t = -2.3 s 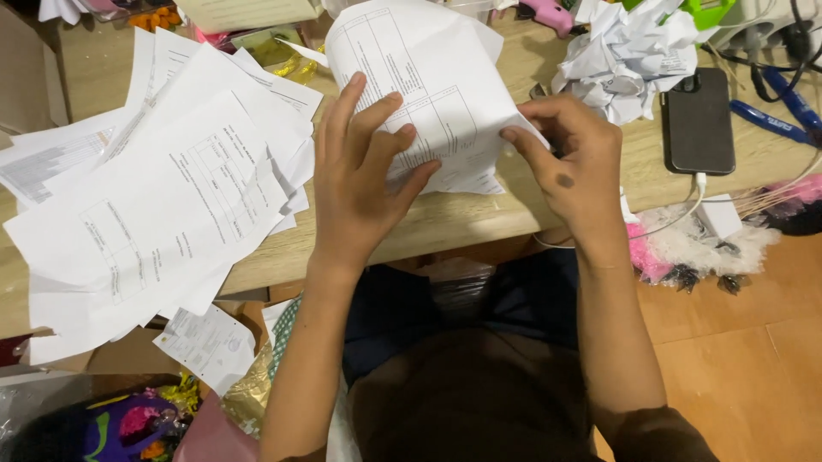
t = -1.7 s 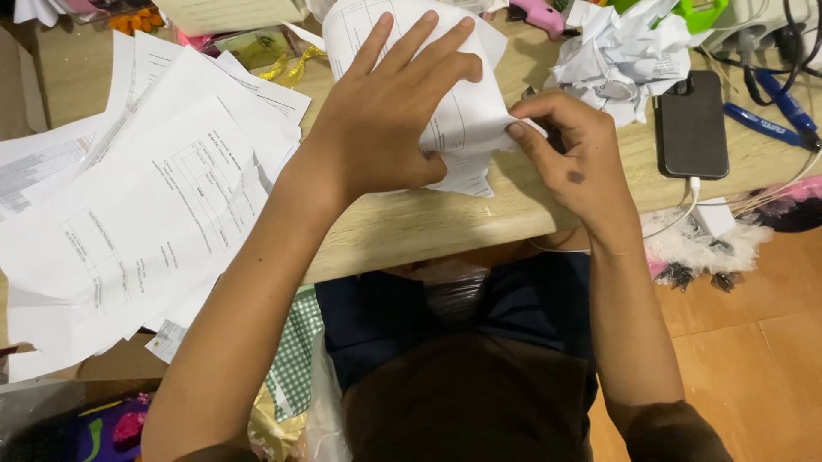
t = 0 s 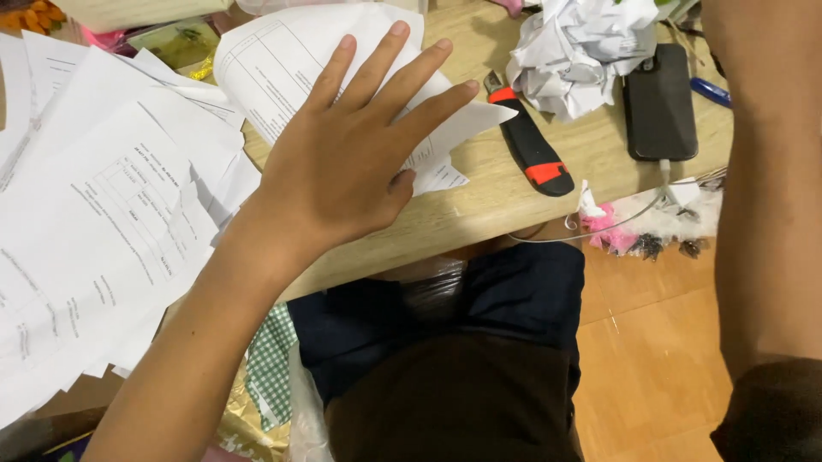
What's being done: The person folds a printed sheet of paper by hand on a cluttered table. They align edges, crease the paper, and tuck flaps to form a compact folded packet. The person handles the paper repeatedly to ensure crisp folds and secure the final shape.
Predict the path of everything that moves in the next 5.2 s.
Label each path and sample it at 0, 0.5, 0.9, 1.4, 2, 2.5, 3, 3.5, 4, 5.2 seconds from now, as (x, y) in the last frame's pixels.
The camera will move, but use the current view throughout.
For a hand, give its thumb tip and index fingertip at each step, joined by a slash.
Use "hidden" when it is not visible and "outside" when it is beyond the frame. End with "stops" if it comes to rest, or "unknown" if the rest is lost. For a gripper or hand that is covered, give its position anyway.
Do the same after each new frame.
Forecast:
printed white paper folded into a packet: (353, 96) (349, 112) (345, 111) (347, 119) (341, 114) (341, 113) (346, 111) (354, 122) (355, 127) (355, 115)
left hand: (404, 175)/(471, 86) (356, 200)/(393, 116) (362, 193)/(396, 118) (358, 196)/(360, 151) (373, 193)/(334, 163) (371, 192)/(340, 163) (367, 213)/(341, 172) (341, 207)/(335, 177) (356, 207)/(347, 132) (450, 170)/(454, 148)

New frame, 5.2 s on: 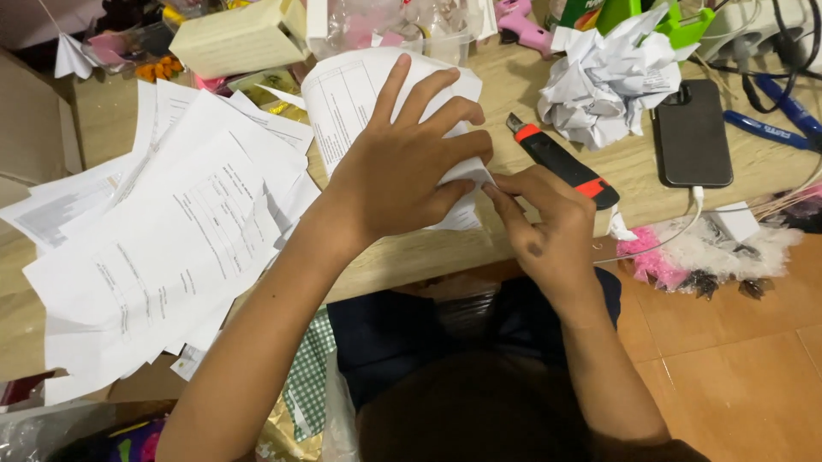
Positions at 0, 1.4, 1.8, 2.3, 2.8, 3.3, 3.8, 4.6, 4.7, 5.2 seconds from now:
printed white paper folded into a packet: (396, 131) (383, 134) stops
left hand: (474, 178)/(478, 158) (465, 149)/(426, 172) (451, 154)/(448, 149) (444, 178)/(463, 152) (443, 174)/(462, 151) (447, 172)/(462, 149) (446, 175)/(473, 141) (454, 184)/(466, 143) (457, 183)/(465, 146) (423, 184)/(479, 125)
right hand: (491, 186)/(489, 185) (446, 199)/(453, 208) (513, 189)/(521, 194) (504, 210)/(464, 205) (513, 169)/(516, 156) (502, 177)/(518, 139) (530, 184)/(554, 153) (474, 165)/(480, 152) (464, 182)/(478, 151) (472, 167)/(482, 162)

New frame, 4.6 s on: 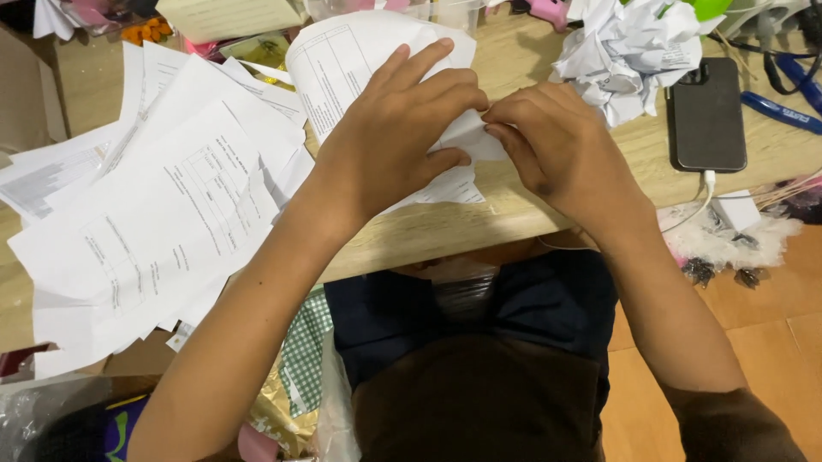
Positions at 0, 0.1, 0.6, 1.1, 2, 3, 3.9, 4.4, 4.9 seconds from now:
left hand: (462, 159)/(476, 113) (465, 157)/(475, 116) (429, 157)/(491, 94) (432, 156)/(474, 113) (433, 156)/(475, 112) (433, 152)/(471, 116) (446, 158)/(491, 114) (415, 148)/(471, 123) (404, 148)/(475, 111)
right hand: (484, 137)/(492, 123) (472, 155)/(489, 123) (482, 140)/(492, 135) (490, 140)/(495, 136) (483, 133)/(485, 134) (515, 168)/(531, 180) (452, 170)/(451, 187) (454, 199)/(454, 201) outside

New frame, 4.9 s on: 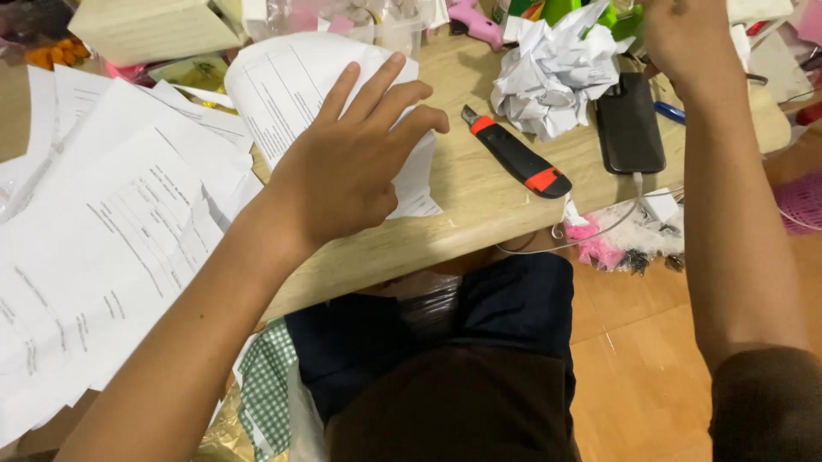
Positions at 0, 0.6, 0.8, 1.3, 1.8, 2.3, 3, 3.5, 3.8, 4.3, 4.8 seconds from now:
printed white paper folded into a packet: (337, 122) (333, 119) (334, 118) (336, 121) (333, 122) (331, 124) (328, 120) (350, 133) (370, 168) (381, 196) (374, 181)
left hand: (363, 167)/(432, 128) (375, 175)/(432, 123) (374, 175)/(434, 117) (370, 169)/(437, 111) (369, 158)/(435, 104) (372, 162)/(436, 101) (363, 170)/(413, 125) (405, 227)/(407, 214) (440, 274)/(415, 284) (416, 287)/(360, 279) (359, 274)/(308, 247)
right hand: outside (655, 23)/(659, 34) (627, 62)/(623, 69) (506, 189)/(497, 193) (429, 174)/(413, 182) (410, 149)/(411, 196) (449, 161)/(446, 153) (431, 214)/(431, 171) (482, 191)/(449, 149) (466, 218)/(450, 187) (454, 239)/(463, 191)

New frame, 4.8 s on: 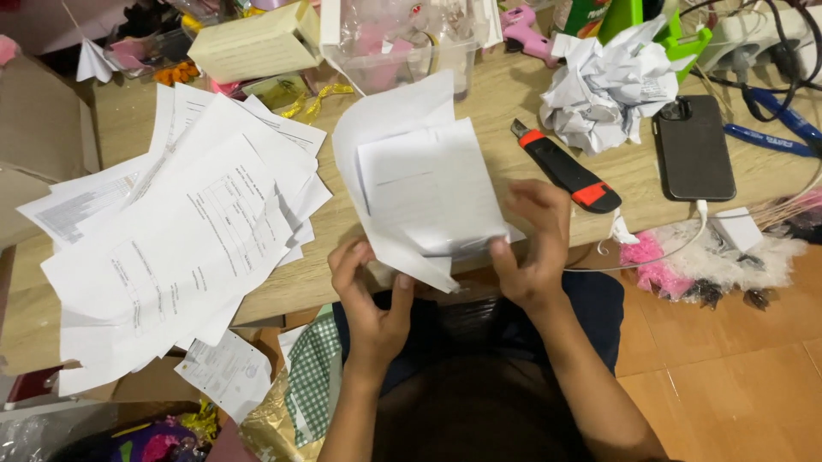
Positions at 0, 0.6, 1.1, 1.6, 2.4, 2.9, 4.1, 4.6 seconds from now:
printed white paper folded into a packet: (421, 186) (413, 183) (413, 183) (415, 180) (410, 184) (415, 187) (414, 189) (404, 193)
left hand: (402, 270)/(359, 241) (408, 268)/(373, 257) (403, 243)/(361, 204) (382, 225)/(378, 187) (378, 223)/(358, 184) (377, 229)/(366, 188) (376, 230)/(352, 189) (375, 232)/(343, 190)
right hand: (492, 244)/(505, 200) (436, 243)/(442, 232) (424, 232)/(449, 200) (416, 259)/(392, 224) (455, 194)/(433, 169) outside/(659, 47) (425, 207)/(408, 186) (429, 188)/(416, 187)

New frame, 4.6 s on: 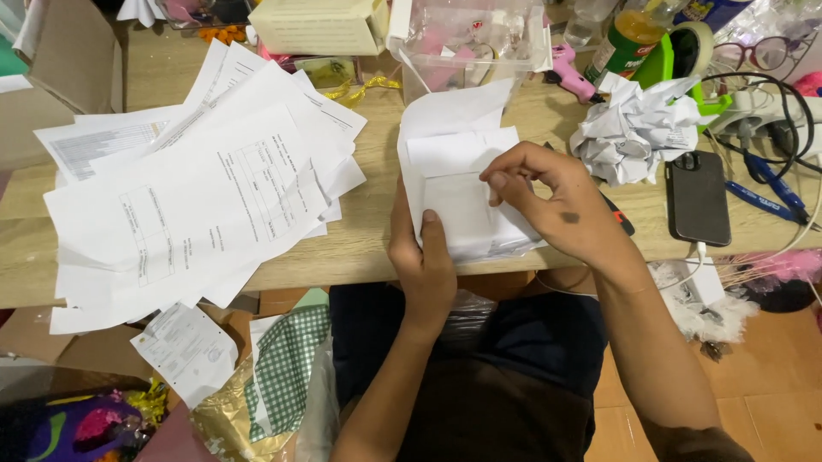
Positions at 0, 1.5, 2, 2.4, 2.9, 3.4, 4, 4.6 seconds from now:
printed white paper folded into a packet: (465, 180) (465, 177) (468, 175) (472, 172) (472, 171) (476, 171) (477, 169) (483, 165)
left hand: (429, 212)/(400, 169) (429, 213)/(405, 171) (429, 215)/(402, 171) (436, 211)/(412, 172) (431, 258)/(416, 220) (426, 217)/(410, 184) (378, 165)/(374, 133) (447, 235)/(433, 190)
right hand: (493, 178)/(479, 175) (461, 160)/(496, 134) (439, 189)/(432, 217) (439, 249)/(439, 207) (422, 250)/(423, 205) (431, 238)/(430, 201) (423, 245)/(434, 202) (434, 246)/(438, 206)

